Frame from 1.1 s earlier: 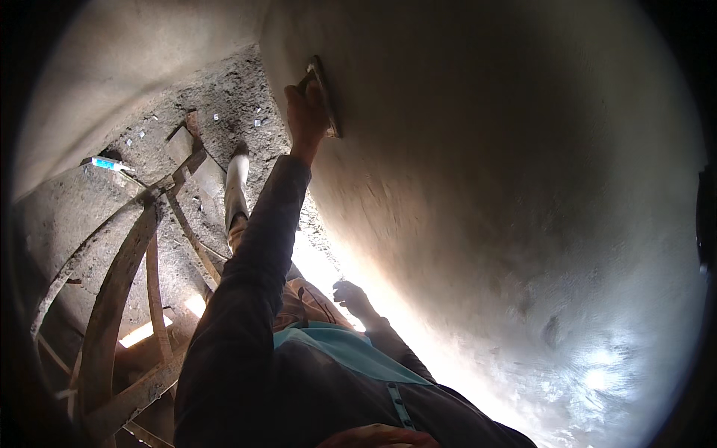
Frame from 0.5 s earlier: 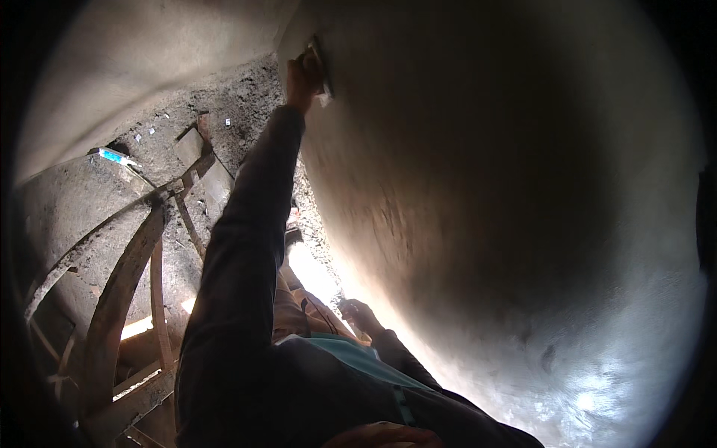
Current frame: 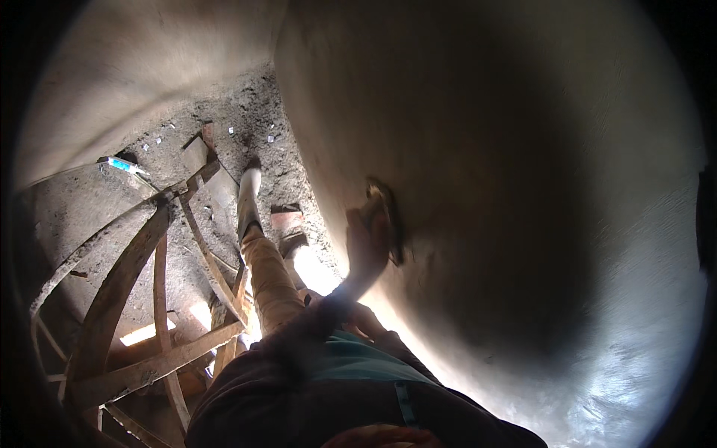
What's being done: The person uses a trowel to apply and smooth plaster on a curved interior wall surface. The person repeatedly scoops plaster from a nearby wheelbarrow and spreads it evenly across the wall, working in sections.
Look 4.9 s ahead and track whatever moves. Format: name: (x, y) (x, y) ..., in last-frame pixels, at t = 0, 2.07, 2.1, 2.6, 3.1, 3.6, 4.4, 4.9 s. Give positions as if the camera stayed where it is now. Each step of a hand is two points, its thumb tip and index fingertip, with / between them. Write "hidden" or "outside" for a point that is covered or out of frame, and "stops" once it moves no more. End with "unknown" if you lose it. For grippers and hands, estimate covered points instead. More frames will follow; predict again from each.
rectangular plastering trowel: (385, 220) (397, 252) (407, 272) (349, 284) (369, 314) (372, 334) (369, 320) (354, 288)
left hand: (382, 214)/(368, 207) (393, 238)/(378, 232) (401, 270)/(387, 262) (347, 285)/(348, 271) (348, 314)/(357, 296) (302, 297)/(303, 290) (332, 317)/(338, 305) (347, 288)/(349, 269)
right hand: (346, 309)/(340, 306) (348, 316)/(342, 308) (349, 319)/(344, 311) (369, 304)/(348, 304) (376, 326)/(363, 311) (392, 353)/(375, 338) (381, 334)/(368, 323) (365, 337)/(353, 327)

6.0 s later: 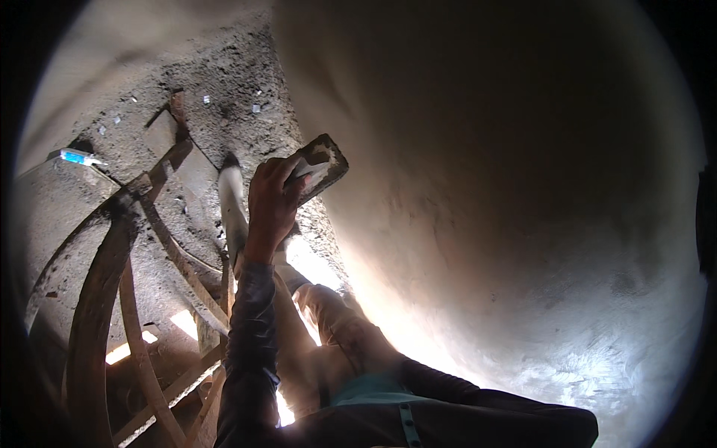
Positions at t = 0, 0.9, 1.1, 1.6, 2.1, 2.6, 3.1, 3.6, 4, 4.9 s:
rectangular plastering trowel: (313, 170) (356, 229) (362, 221) (374, 198) (360, 212) (413, 228) (410, 221) (415, 254) (372, 215) (319, 173)
left hand: (305, 180)/(301, 158) (354, 234)/(343, 215) (357, 230)/(349, 213) (366, 208)/(364, 185) (358, 213)/(346, 193) (409, 225)/(391, 214) (407, 220)/(391, 209) (411, 255)/(401, 249) (367, 209)/(359, 203) (314, 171)/(316, 173)
right hand: (347, 339)/(341, 337) (347, 339)/(343, 336) (347, 337)/(344, 332) (351, 345)/(343, 339) (352, 336)/(348, 335) (356, 331)/(351, 338) (356, 329)/(350, 334) (356, 331)/(351, 333) (357, 333)/(352, 333) (336, 306)/(335, 295)

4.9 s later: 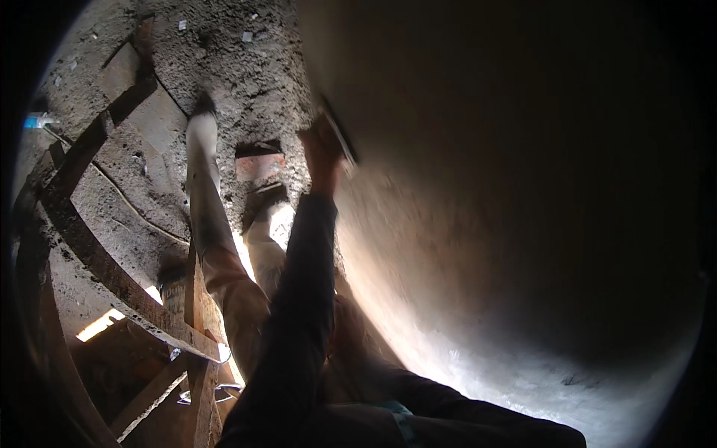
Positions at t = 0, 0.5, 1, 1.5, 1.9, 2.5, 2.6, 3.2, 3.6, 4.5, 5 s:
rectangular plastering trowel: (337, 132) (351, 143) (362, 164) (354, 115) (337, 43) (381, 103) (399, 146) (356, 65) (432, 118) (438, 113) (428, 23)
left hand: (332, 128)/(332, 131) (345, 140)/(344, 144) (352, 157)/(342, 156) (344, 111)/(331, 111) (326, 26)/(317, 31) (371, 93)/(356, 88) (390, 136)/(372, 122) (349, 54)/(333, 57) (427, 115)/(400, 97) (439, 113)/(411, 97) (424, 7)/outside

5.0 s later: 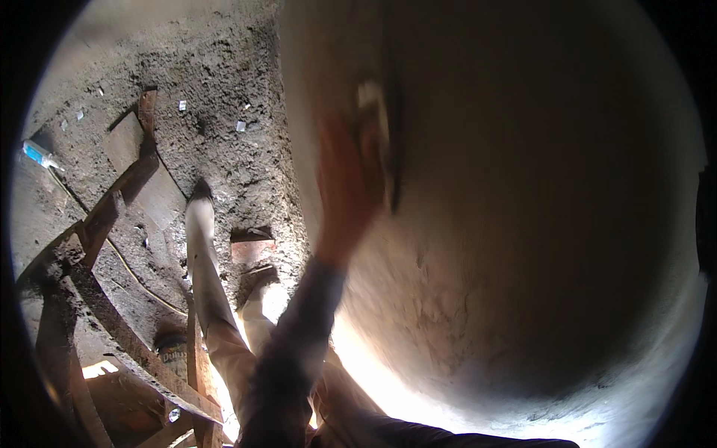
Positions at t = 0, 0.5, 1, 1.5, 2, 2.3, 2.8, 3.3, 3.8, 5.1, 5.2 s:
rectangular plastering trowel: (380, 141) (329, 88) (358, 36) outside (578, 3) (556, 177) (406, 301) (320, 342) (370, 421) outside outside
left hand: (376, 128)/(346, 117) (324, 78)/(310, 78) (346, 17)/(325, 21) outside outside (536, 162)/(495, 116) (404, 304)/(383, 289) (306, 341)/(316, 337) (344, 406)/(355, 390) outside/(374, 442) outside/(403, 433)
right hand: (316, 377)/(319, 366) (312, 375)/(315, 364) (306, 377)/(309, 366) (304, 381)/(308, 370) (304, 381)/(308, 370) (305, 382)/(310, 370) (309, 393)/(314, 381) (340, 414)/(340, 402) (401, 445)/(387, 445) (440, 442)/(427, 445) (458, 443)/outside

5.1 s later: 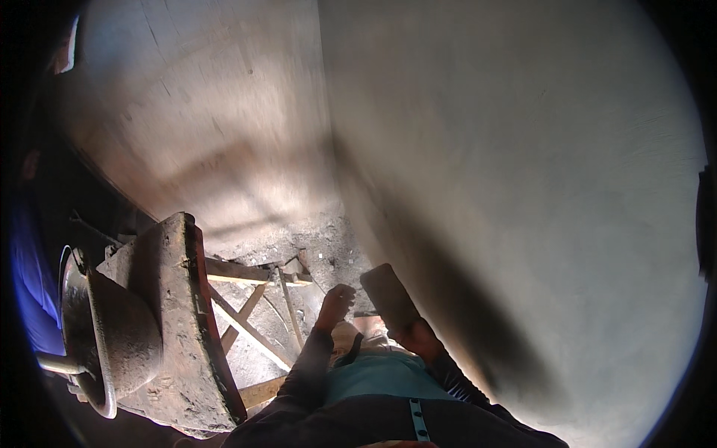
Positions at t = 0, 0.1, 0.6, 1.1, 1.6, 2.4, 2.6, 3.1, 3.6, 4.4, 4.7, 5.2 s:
rectangular plastering trowel: (390, 298) (395, 298) (393, 309) (230, 388) (177, 369) (180, 376) stops
left hand: (351, 291)/(356, 292) (369, 299)/(372, 296) (353, 317)/(355, 313) (326, 385)/(322, 378) (318, 395)/(317, 395) (315, 388)/(315, 386) (319, 378)/(319, 376) (315, 389)/(314, 385) (316, 395)/(315, 390) (316, 408)/(313, 400) stops
right hand: (400, 314)/(389, 311) (409, 311)/(397, 310) (409, 319)/(397, 319) (251, 358)/(225, 357) (206, 346)/(200, 334) (240, 365)/(233, 325) (381, 357)/(375, 354) (454, 428)/(451, 424) (469, 418)/(466, 414) (458, 424)/(454, 420) (456, 430)/(452, 426) (454, 433)/(450, 428)

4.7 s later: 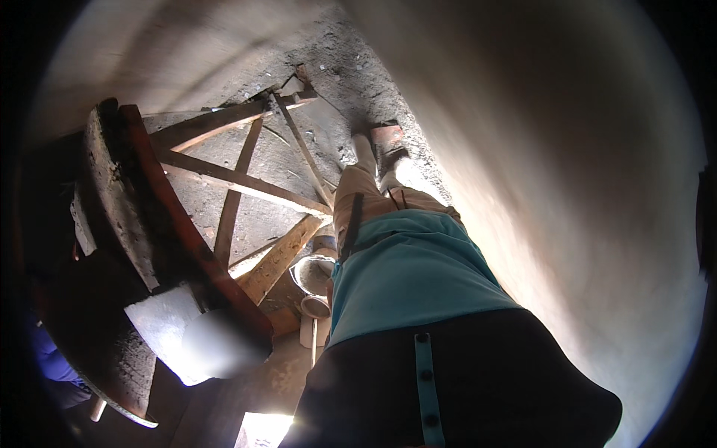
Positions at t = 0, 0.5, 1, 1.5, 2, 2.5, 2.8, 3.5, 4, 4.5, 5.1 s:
rectangular plastering trowel: (177, 334) (177, 334) (177, 334) (177, 334) (177, 334) (177, 334) (182, 338) (386, 162) (357, 123) (356, 71) (372, 54)
left hand: (348, 267)/(341, 255) (350, 263)/(341, 248) (354, 268)/(346, 251) (348, 272)/(344, 251) (363, 250)/(360, 246) (362, 222)/(366, 215) (354, 219)/(360, 209) (372, 156)/(384, 155) (353, 134)/(346, 118) (352, 68)/(351, 69) (365, 47)/(358, 38)
right hand: (493, 283)/(488, 275) (490, 285)/(485, 277) (477, 253)/(471, 245) (422, 242)/(418, 232) (400, 247)/(398, 239) (205, 302)/(191, 273) (176, 295)/(172, 274) (412, 117)/(400, 119) (411, 153)/(414, 151) (399, 126)/(401, 123) (419, 133)/(421, 127)

